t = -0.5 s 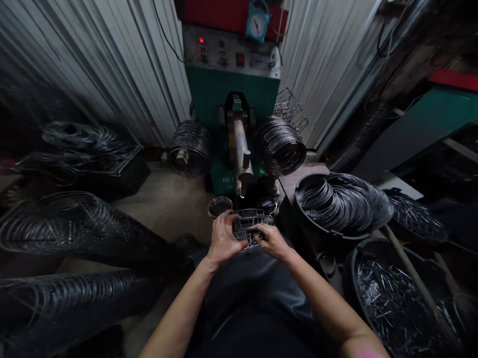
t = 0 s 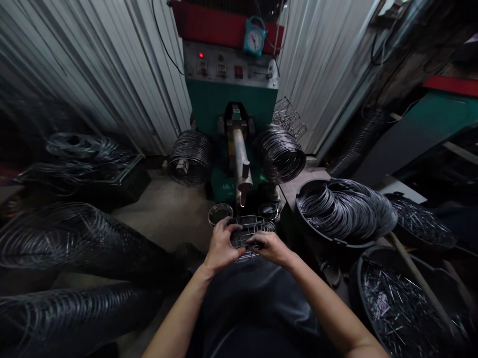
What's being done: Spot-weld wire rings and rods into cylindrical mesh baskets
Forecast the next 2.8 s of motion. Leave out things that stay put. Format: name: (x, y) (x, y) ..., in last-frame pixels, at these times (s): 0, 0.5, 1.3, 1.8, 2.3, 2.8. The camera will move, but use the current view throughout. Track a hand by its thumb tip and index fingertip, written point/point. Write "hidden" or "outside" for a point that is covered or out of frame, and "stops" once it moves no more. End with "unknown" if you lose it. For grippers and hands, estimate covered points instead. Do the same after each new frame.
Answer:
wire mesh basket: (247, 235) (243, 226) (241, 217) (241, 212) (236, 210) (242, 231)
left hand: (240, 247)/(241, 229) (237, 233)/(237, 217) (238, 215)/(236, 202) (237, 208)/(234, 197) (229, 220)/(213, 202) (235, 244)/(223, 216)
right hand: (250, 249)/(245, 244) (247, 234)/(242, 232) (247, 218)/(247, 211) (276, 252)/(275, 250) (288, 236)/(286, 235) (268, 251)/(263, 243)

